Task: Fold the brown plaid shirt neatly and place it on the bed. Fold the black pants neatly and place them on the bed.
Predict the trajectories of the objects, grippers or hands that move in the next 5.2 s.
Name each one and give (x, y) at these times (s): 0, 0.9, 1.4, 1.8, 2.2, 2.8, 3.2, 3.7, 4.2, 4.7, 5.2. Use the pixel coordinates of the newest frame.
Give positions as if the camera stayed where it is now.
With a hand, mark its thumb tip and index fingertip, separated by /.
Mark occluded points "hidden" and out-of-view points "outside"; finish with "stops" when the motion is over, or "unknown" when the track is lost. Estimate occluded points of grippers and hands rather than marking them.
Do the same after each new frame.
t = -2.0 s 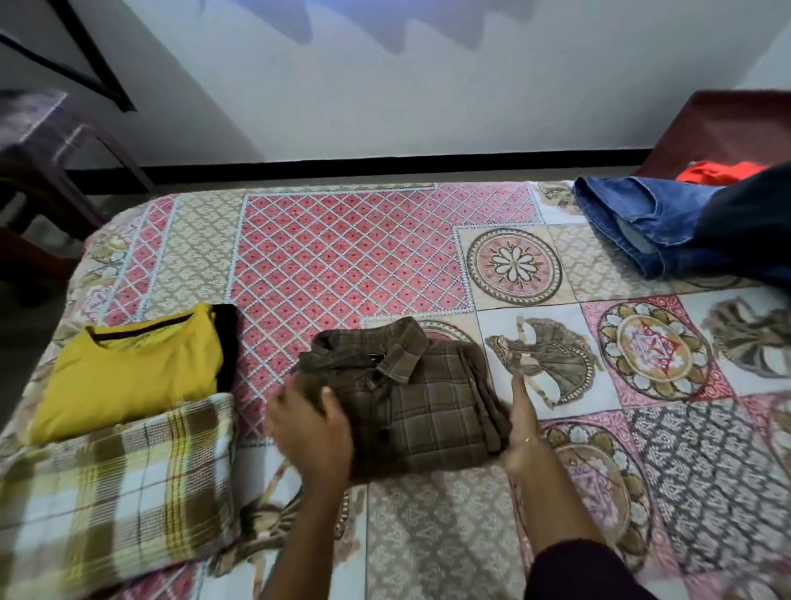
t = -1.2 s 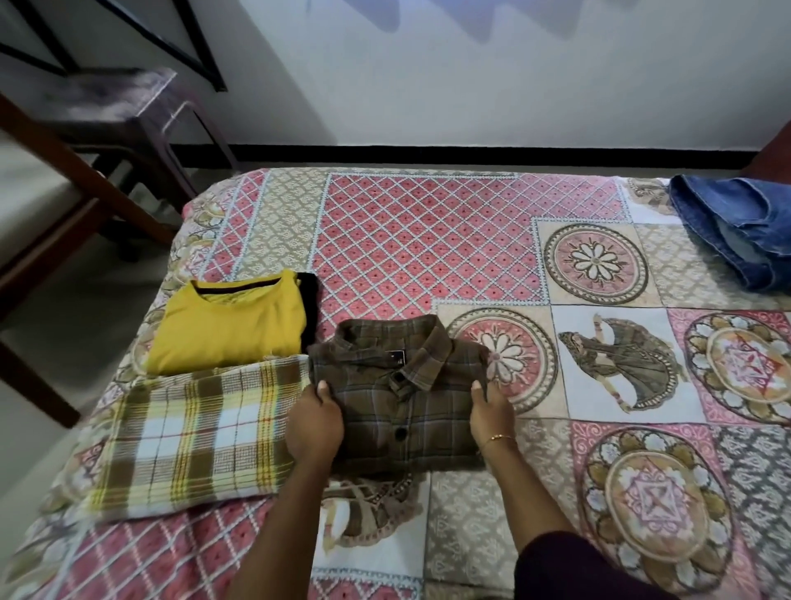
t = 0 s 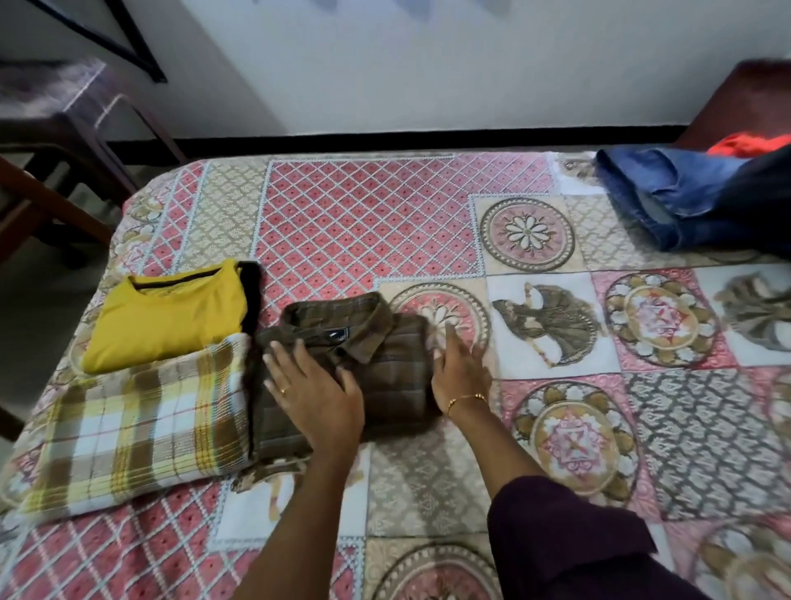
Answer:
black pants: (760, 198) (760, 198) (772, 210) (722, 222) outside outside outside outside (554, 79) (477, 115) (424, 110)
left hand: (337, 370)/(298, 344) outside outside outside outside unknown
right hand: (441, 353)/(448, 318) outside outside outside outside unknown

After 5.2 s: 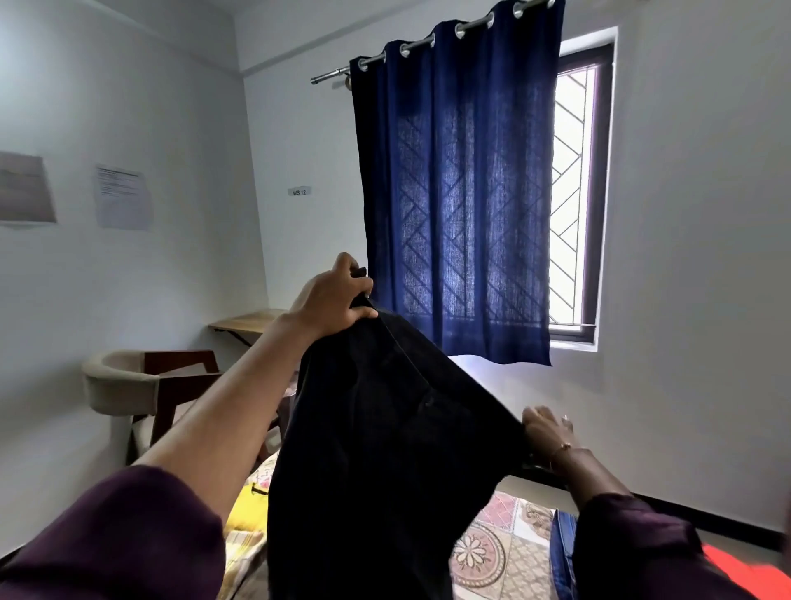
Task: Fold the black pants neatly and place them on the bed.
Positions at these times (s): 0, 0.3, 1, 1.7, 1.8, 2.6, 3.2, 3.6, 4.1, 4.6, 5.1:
black pants: (377, 452) (378, 456) (406, 476) (411, 453) (416, 444) (417, 442) (403, 374) (411, 342) (379, 355) (325, 387) (402, 373)
left hand: (376, 312)/(362, 291) (336, 289)/(316, 285) (302, 327)/(291, 334) (314, 317)/(322, 329) (335, 306)/(345, 316) (407, 274)/(404, 250) (423, 113)/(403, 105) (451, 61)/(427, 52) (435, 58)/(411, 49) (367, 79)/(344, 73) (321, 179)/(310, 187)
right hand: (526, 445)/(524, 427) (530, 408)/(535, 424) (542, 344)/(537, 353) (531, 336)/(532, 336) (511, 313)/(517, 316) (413, 257)/(417, 254) (421, 184)/(436, 188) (447, 244)/(469, 220) (438, 353)/(417, 344) (397, 379)/(395, 401) (502, 353)/(494, 367)

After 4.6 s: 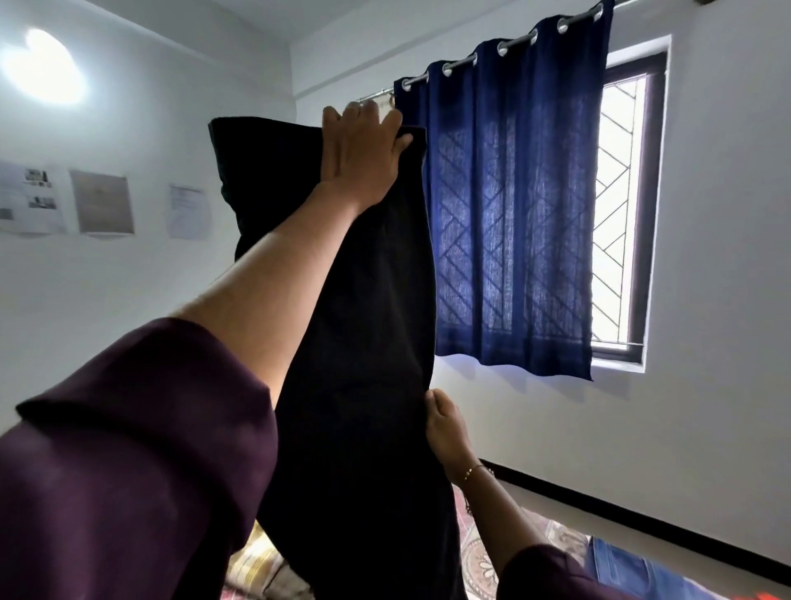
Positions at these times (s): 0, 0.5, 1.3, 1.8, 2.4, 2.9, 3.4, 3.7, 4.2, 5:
black pants: (358, 396) (419, 384) outside outside outside outside outside outside outside outside
left hand: (404, 128)/(384, 122) (362, 209)/(352, 215) (449, 428)/(449, 443) outside outside outside outside outside outside outside
right hand: (425, 392)/(423, 413) (528, 373)/(519, 386) outside outside outside outside outside outside outside outside

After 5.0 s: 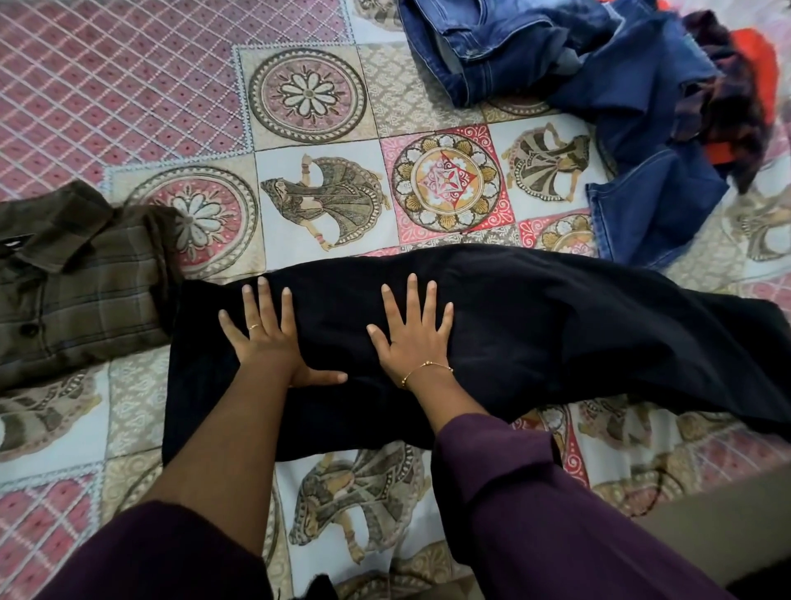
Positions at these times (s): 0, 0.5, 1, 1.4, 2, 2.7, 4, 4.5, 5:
black pants: (488, 340) (488, 340) (488, 340) (488, 340) (506, 314) (607, 318) (657, 294) (701, 329) (697, 340)
left hand: (350, 373)/(273, 286) (354, 369)/(273, 287) (353, 367)/(276, 285) (344, 331)/(286, 300) (696, 278)/(655, 277) (758, 365)/(691, 321) outside/(757, 284) (768, 288)/(708, 277) outside/(790, 341)
right hand: (370, 322)/(388, 280) (371, 325)/(387, 290) (372, 326)/(388, 293) (373, 326)/(383, 288) (720, 327)/(715, 336) (785, 368)/outside outside outside outside

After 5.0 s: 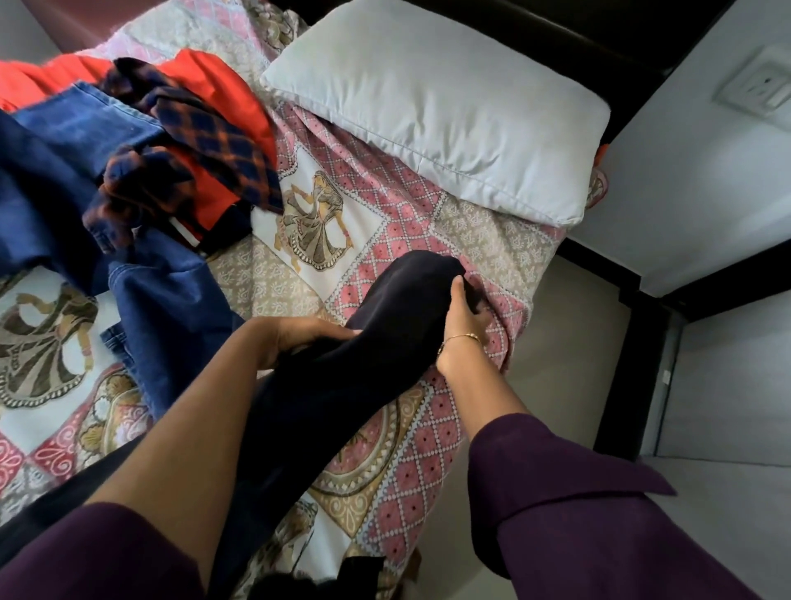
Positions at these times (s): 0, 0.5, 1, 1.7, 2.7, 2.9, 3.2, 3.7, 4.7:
black pants: (290, 433) (305, 408) (303, 385) (326, 370) (328, 379) (328, 382) (327, 380) (281, 411) (199, 429)
left hand: (362, 338)/(362, 366) (376, 286)/(371, 279) (316, 229)/(291, 230) (339, 231)/(327, 238) (344, 225)/(323, 210) (346, 237)/(336, 219) (325, 232)/(316, 229) (237, 278)/(239, 247) (337, 312)/(316, 283)
right hand: (451, 278)/(459, 310) (417, 275)/(415, 272) (412, 281)/(402, 278) (402, 281)/(405, 277) (423, 270)/(432, 273) (426, 274)/(448, 274) (426, 276)/(447, 277) (425, 290)/(469, 268) (410, 304)/(422, 282)

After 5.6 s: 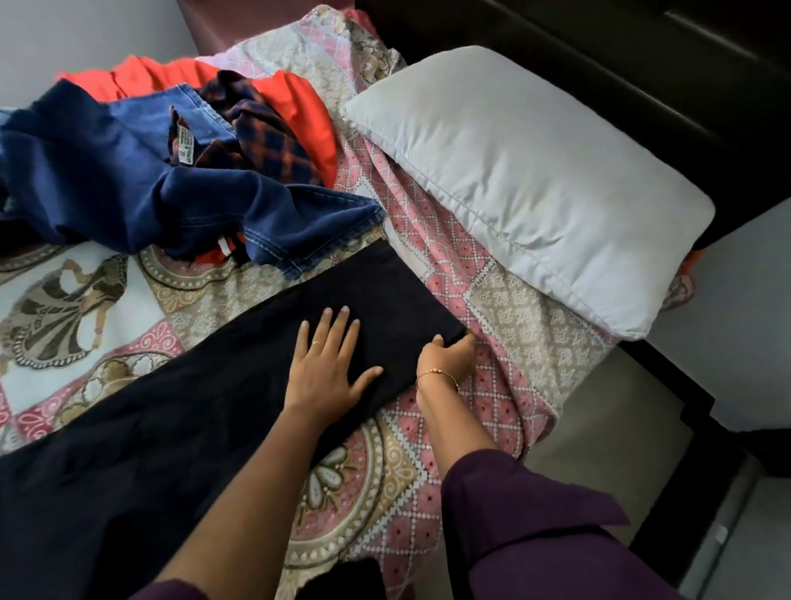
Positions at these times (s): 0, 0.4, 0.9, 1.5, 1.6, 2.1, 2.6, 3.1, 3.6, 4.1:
black pants: (185, 439) (174, 450) (56, 561) outside outside outside (18, 585) (36, 575) (28, 579) outside
left hand: (382, 358)/(349, 336) (313, 339)/(287, 331) (186, 352)/(223, 363) (171, 412)/(146, 427) (186, 409)/(154, 431) (202, 418)/(128, 399) (220, 447)/(180, 396) (271, 450)/(228, 382) (281, 440)/(227, 375) (57, 454)/(67, 467)
right hand: (441, 339)/(461, 331) (416, 314)/(419, 296) (241, 449)/(239, 422) (247, 417)/(258, 363) (249, 417)/(258, 364) (287, 339)/(300, 326) (329, 336)/(339, 326) (321, 340)/(338, 332) (292, 348)/(307, 335) (26, 521)/(58, 502)

